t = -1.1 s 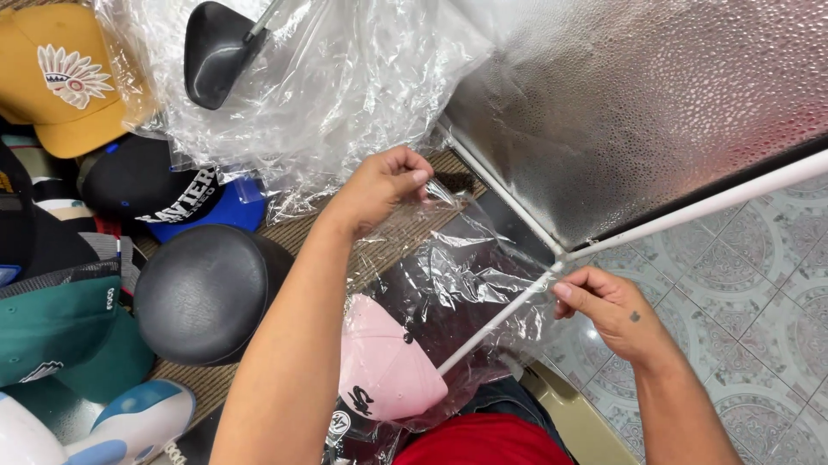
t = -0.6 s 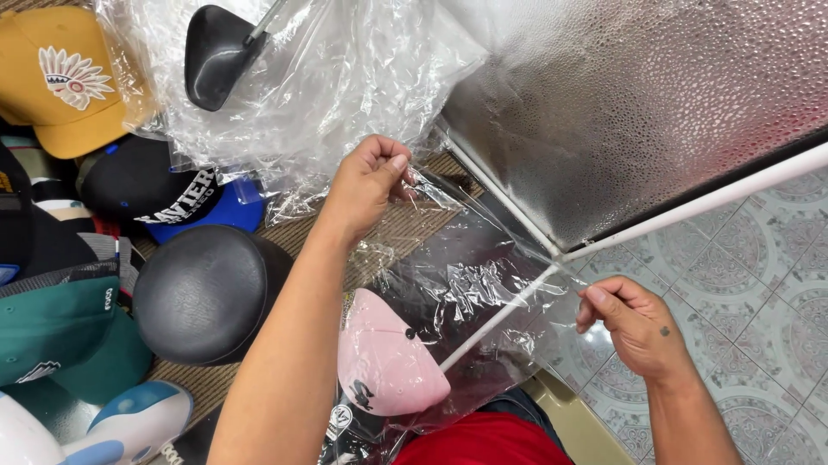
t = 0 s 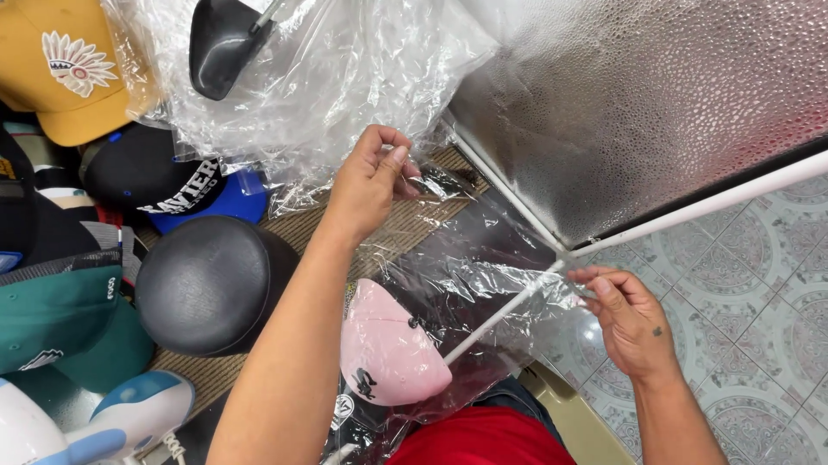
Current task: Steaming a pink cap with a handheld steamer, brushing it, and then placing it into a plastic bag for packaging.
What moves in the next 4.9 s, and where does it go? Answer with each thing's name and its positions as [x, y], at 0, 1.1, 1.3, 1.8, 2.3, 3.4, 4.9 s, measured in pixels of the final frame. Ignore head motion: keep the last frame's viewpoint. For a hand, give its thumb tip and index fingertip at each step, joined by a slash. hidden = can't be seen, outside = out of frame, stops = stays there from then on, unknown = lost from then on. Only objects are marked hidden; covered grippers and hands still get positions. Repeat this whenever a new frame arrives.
pink baseball cap: [386, 351] [392, 351] [394, 351] [391, 351] [382, 346] [378, 341] [376, 376]
clear plastic bag: [446, 297] [453, 303] [450, 307] [441, 314] [424, 303] [390, 268] [322, 290]
left hand: [402, 150]/[408, 150] [415, 171]/[432, 169] [405, 188]/[428, 178] [407, 195]/[411, 196] [387, 158]/[380, 159] [53, 215]/[58, 215] [238, 379]/[249, 381]
right hand: [599, 285]/[592, 283] [611, 312]/[637, 299] [612, 319]/[609, 315] [574, 322]/[580, 295] [594, 294]/[585, 284] [709, 179]/[669, 216] [436, 269]/[414, 275]

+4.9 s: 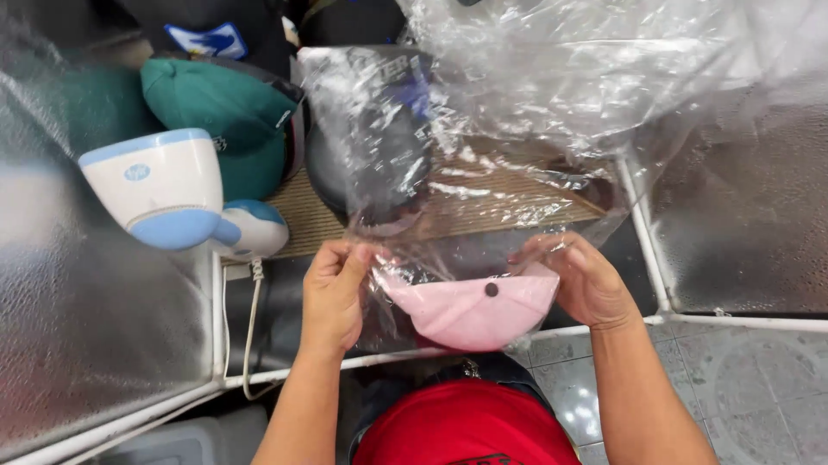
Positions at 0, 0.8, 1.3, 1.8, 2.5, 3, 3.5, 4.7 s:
pink baseball cap: [472, 310] [470, 342] [478, 346] [453, 269] [445, 266] [432, 265] [423, 267] [433, 274]
clear plastic bag: [466, 213] [460, 272] [463, 305] [459, 294] [444, 278] [428, 283] [425, 286] [432, 290]
left hand: [365, 245]/[368, 252] [358, 319]/[376, 299] [377, 339]/[349, 352] [368, 265]/[360, 263] [364, 266]/[337, 252] [501, 292]/[486, 244] [499, 305]/[471, 263] [428, 294]/[359, 274]
right hand: [572, 251]/[544, 247] [579, 339]/[535, 284] [582, 324]/[566, 310] [560, 261]/[557, 226] [521, 225]/[532, 204] [497, 238]/[514, 226] [517, 216]/[514, 199] [483, 277]/[502, 239]

